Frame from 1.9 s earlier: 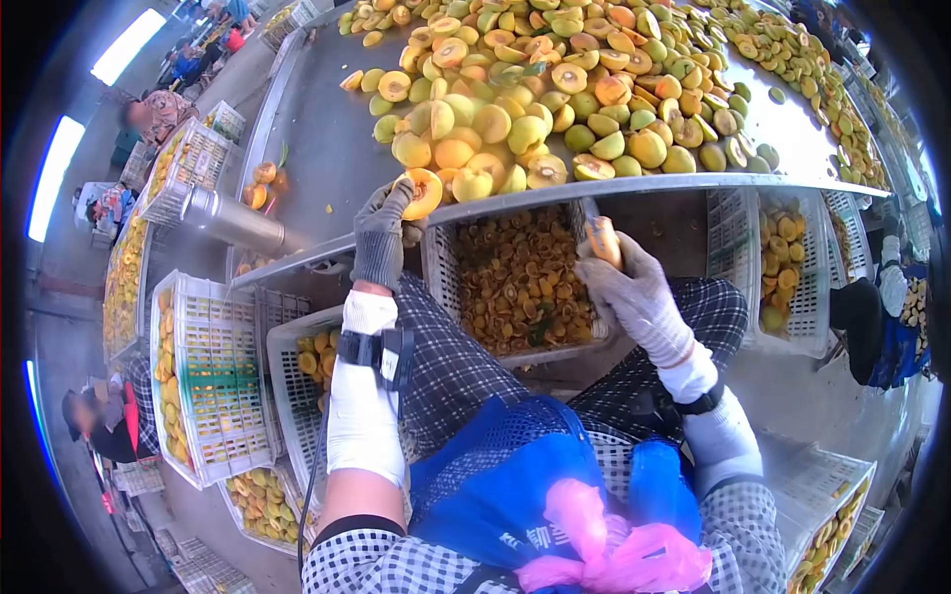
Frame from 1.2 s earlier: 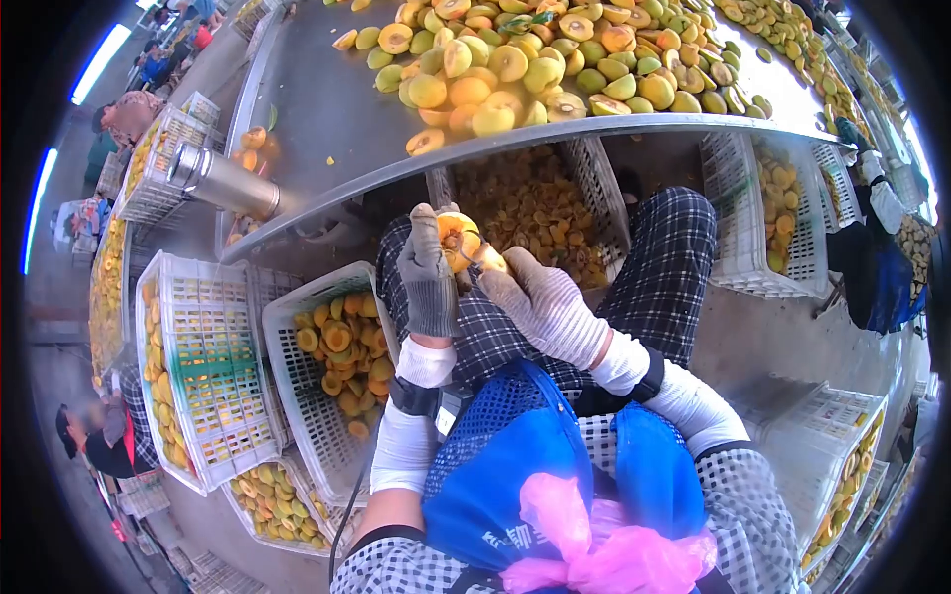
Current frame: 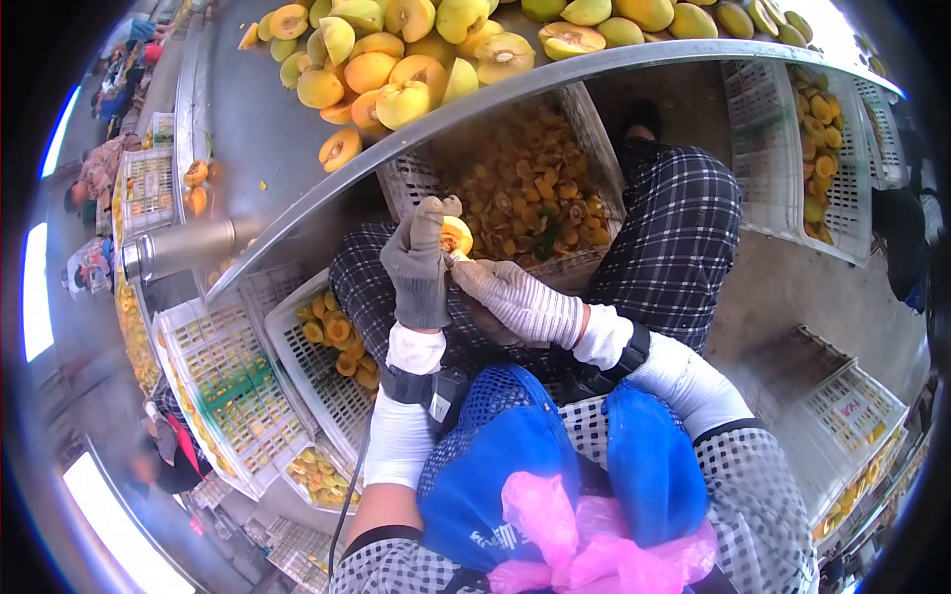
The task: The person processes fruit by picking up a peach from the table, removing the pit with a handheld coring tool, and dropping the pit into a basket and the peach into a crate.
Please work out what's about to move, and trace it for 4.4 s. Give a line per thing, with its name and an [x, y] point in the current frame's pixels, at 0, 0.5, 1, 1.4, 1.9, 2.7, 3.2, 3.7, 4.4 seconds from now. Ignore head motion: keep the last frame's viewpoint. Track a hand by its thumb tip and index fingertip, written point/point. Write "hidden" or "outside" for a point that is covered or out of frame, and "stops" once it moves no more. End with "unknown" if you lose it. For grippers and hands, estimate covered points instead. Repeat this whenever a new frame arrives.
coring tool with wooden handle: [461, 260] [468, 274] [463, 231] [453, 252] [463, 248] [481, 256] [466, 297] [473, 261] [458, 224]
orange peach half: [340, 148] [340, 148] [344, 140] [363, 238] [433, 236] [468, 226] [458, 254] hidden hidden
yellow peach half: [319, 88] [319, 88] [319, 88] [319, 88] [319, 88] [319, 88] [319, 88] [319, 88] [299, 206]
left hand: [428, 204]/[449, 204] [304, 311]/[302, 304] [363, 144]/[348, 142] [318, 208]/[374, 198] [394, 208]/[417, 201] [454, 198]/[462, 196] [437, 220]/[459, 221] [267, 277]/[249, 271] [234, 187]/[317, 144]
right hand: [458, 268]/[462, 308] [475, 252]/[471, 304] [462, 230]/[468, 276] [445, 274]/[450, 276] [455, 267]/[468, 267] [476, 264]/[455, 281] [464, 275]/[484, 327] [480, 240]/[472, 286] [466, 236]/[462, 268]

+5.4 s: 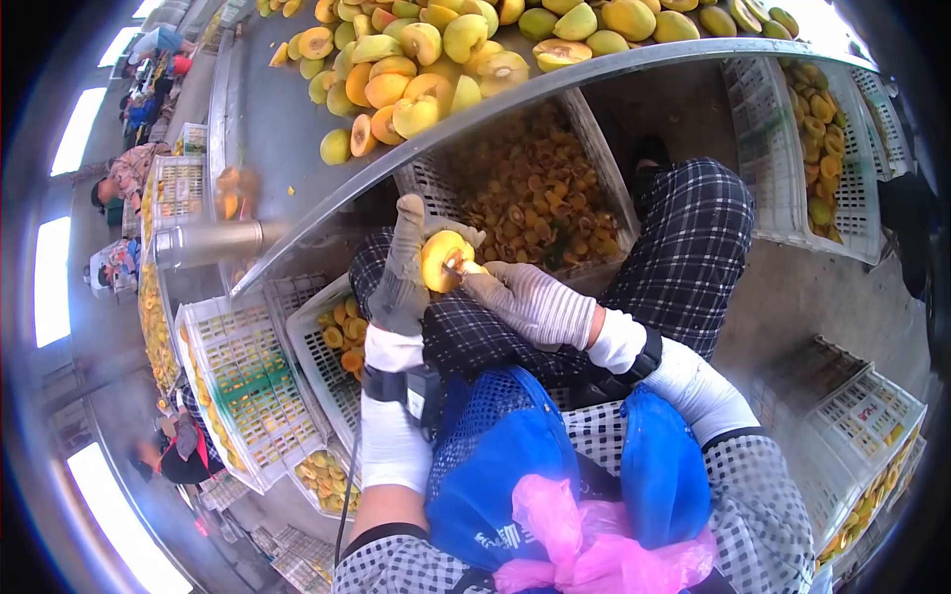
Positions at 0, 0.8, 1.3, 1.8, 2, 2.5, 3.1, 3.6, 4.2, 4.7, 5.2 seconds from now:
coring tool with wooden handle: [471, 269] [458, 295] [485, 247] [477, 222] [480, 222] [461, 259] [471, 277] [469, 295] [489, 244] [478, 241] [469, 273]
yellow-green peach half: [336, 146] [336, 146] [336, 146] [339, 217] [437, 262] [426, 261] [452, 267] [456, 256] hidden hidden hidden
orange peach half: [361, 135] [361, 135] [361, 135] [361, 135] [361, 135] [361, 135] [361, 135] [361, 135] [363, 117] [339, 227] [437, 268]
left hand: [380, 210]/[456, 219] [380, 224]/[443, 222] [327, 157]/[308, 135] [301, 181]/[372, 184] [399, 213]/[450, 228] [353, 238]/[438, 216] [407, 214]/[476, 230] [413, 219]/[455, 230] [374, 120]/[365, 114] [290, 207]/[355, 176] [355, 227]/[458, 226]
right hand: [465, 281]/[468, 286] [471, 270]/[477, 330] [491, 224]/[484, 273] [453, 245]/[457, 242] [447, 261]/[448, 235] [465, 278]/[472, 278] [464, 287]/[468, 305] [481, 269]/[482, 329] [491, 224]/[490, 276] [474, 252]/[472, 270] [466, 288]/[470, 273]

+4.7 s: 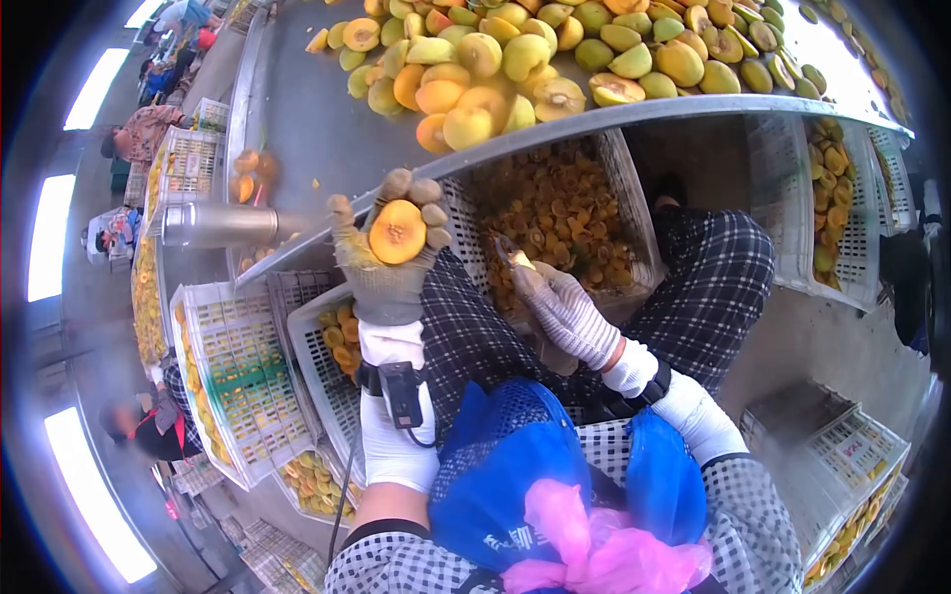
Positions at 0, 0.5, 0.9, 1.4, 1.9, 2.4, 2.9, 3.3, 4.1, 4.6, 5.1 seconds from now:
coring tool with wooden handle: [520, 263] [506, 292] [505, 296] [514, 324] [532, 272] [525, 250] [503, 286] [508, 290] [514, 273] [517, 270] [523, 303]
orange peach half: [397, 232] [495, 290] [494, 291] [511, 290] hidden hidden hidden hidden hidden hidden hidden
yellow-green peach half: [385, 97] [385, 97] [385, 97] [385, 97] [385, 97] [344, 128] [465, 274] [479, 281] [486, 250] [506, 246] [516, 263]
left hand: [334, 201]/[408, 180] [404, 233]/[503, 245] [463, 210]/[513, 258] [479, 241]/[510, 252] [349, 156]/[330, 132] [320, 115]/[358, 113] [426, 238]/[474, 232] [445, 240]/[494, 241] [444, 209]/[468, 210] [464, 197]/[508, 205] [521, 223]/[526, 232]
right hand: [517, 274]/[509, 290] [503, 308]/[505, 293] [499, 308]/[501, 312] [523, 296]/[521, 354] [542, 248]/[527, 297] [531, 241]/[525, 288] [497, 309]/[495, 290] [502, 305]/[500, 291] [507, 288]/[510, 292] [511, 281]/[502, 290] [522, 279]/[528, 335]

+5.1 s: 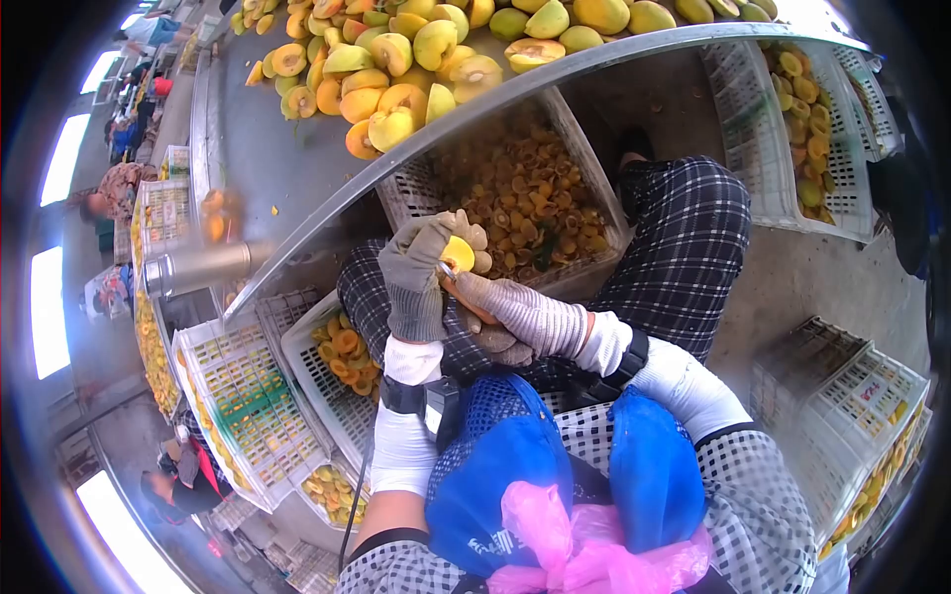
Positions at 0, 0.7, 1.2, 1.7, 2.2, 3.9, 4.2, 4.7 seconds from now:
coring tool with wooden handle: [467, 296] [459, 317] [486, 248] [474, 213] [456, 278] [489, 256] [490, 251] [494, 205]
yellow-green peach half: [456, 255] [418, 269] hidden hidden hidden hidden hidden hidden
orange peach half: [363, 140] [363, 140] [363, 140] [353, 210] [409, 278] hidden hidden hidden
orange peach half: [361, 104] [361, 104] [361, 104] [361, 104] [361, 104] [361, 104] [359, 124] [440, 232]
left hand: [450, 215]/[460, 222] [377, 236]/[410, 238] [334, 163]/[318, 142] [349, 209]/[345, 171] [331, 259]/[405, 231] [312, 290]/[300, 273] [357, 122]/[350, 123] [424, 233]/[406, 201]
right hand: [460, 272]/[479, 327] [465, 283]/[471, 340] [490, 220]/[480, 268] [454, 234]/[462, 249] [456, 296]/[459, 291] [498, 231]/[483, 281] [497, 222]/[480, 275] [454, 238]/[457, 217]

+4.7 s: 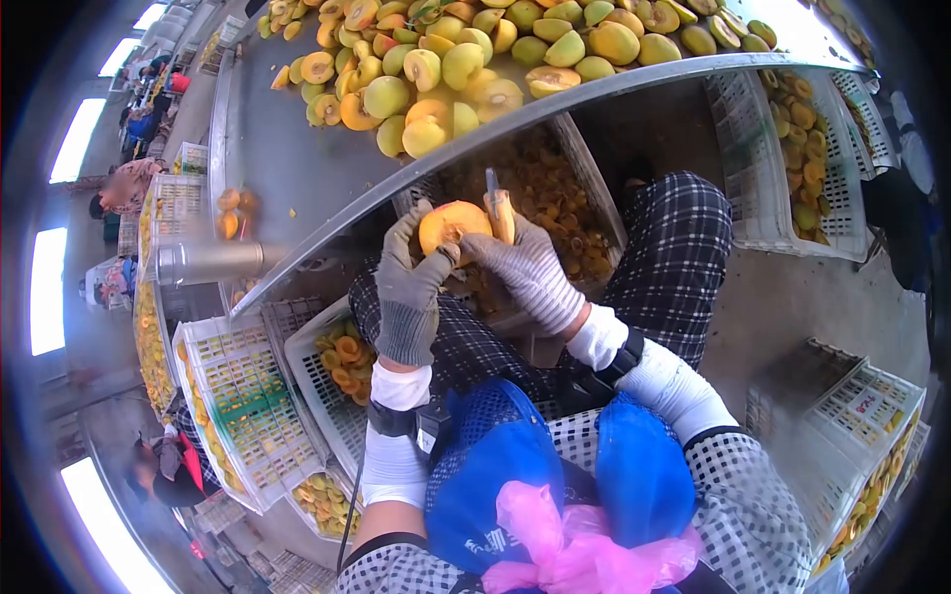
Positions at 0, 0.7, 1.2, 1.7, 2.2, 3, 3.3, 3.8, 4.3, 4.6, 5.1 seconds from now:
coring tool with wooden handle: [501, 212] [468, 270] [475, 272] [484, 284] [490, 255] [448, 269] [462, 265] [463, 280] [477, 259] [479, 252] [471, 264]
orange peach half: [453, 230] [434, 265] [456, 245] [428, 258] hidden hidden hidden hidden hidden hidden hidden
yellow-green peach half: [392, 135] [392, 135] [392, 135] [392, 135] [390, 140] [413, 249] [440, 254] [442, 260] [469, 239] [453, 244] [439, 257]
left hand: [438, 232]/[422, 206] [381, 232]/[444, 222] [447, 230]/[446, 215] [394, 224]/[440, 214] [394, 157]/[395, 128] [374, 218]/[416, 204] [396, 226]/[425, 207] [395, 221]/[444, 225] [434, 216]/[454, 201] [399, 219]/[464, 231] [400, 230]/[439, 218]
right hand: [464, 238]/[468, 222] [466, 287]/[475, 290] [466, 276]/[457, 293] [497, 261]/[491, 313] [498, 234]/[489, 278] [442, 286]/[448, 282] [453, 276]/[463, 276] [451, 287]/[448, 291] [471, 265]/[452, 287] [471, 268]/[481, 266] [465, 276]/[467, 276]

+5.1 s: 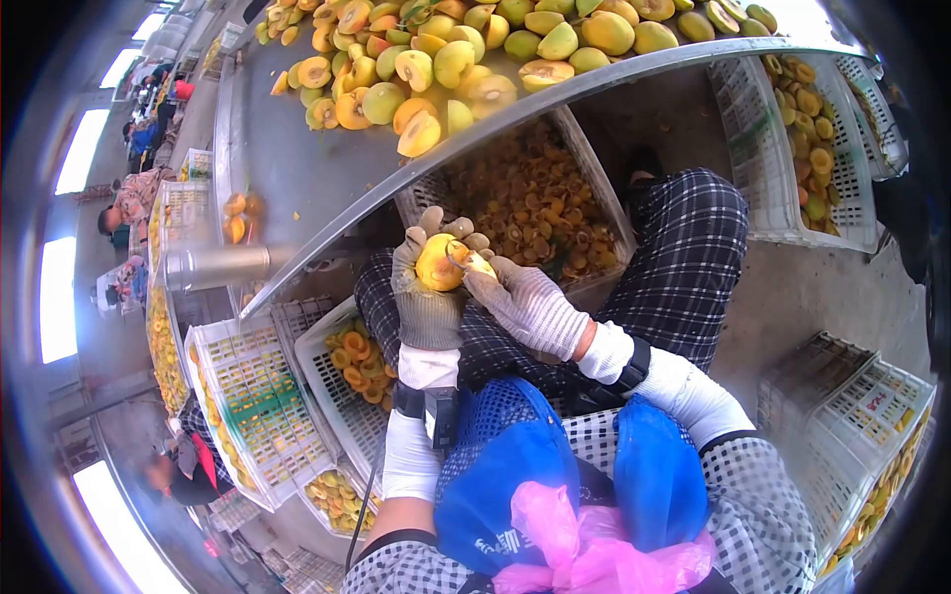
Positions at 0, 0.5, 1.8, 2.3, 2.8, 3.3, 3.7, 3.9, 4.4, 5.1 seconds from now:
coring tool with wooden handle: [475, 264] [476, 277] [482, 300] [491, 259] [501, 224] [515, 176] [530, 127] [499, 152] [432, 304] [473, 228]
yellow-orange peach half: [354, 108] [354, 108] [354, 108] [354, 108] [356, 106] [358, 105] [360, 103] [349, 113] [364, 284] [447, 253]
left hand: [402, 233]/[441, 220] [422, 235]/[454, 228] [428, 224]/[447, 220] [319, 299]/[319, 298] [320, 165]/[319, 161] [339, 128]/[341, 122] [367, 90]/[354, 99] [327, 107]/[337, 107] [325, 283]/[370, 248] [380, 216]/[456, 212]
right hand: [470, 277]/[473, 276] [465, 286]/[466, 298] [476, 277]/[477, 313] [481, 257]/[487, 290] [427, 70]/[422, 39] unknown

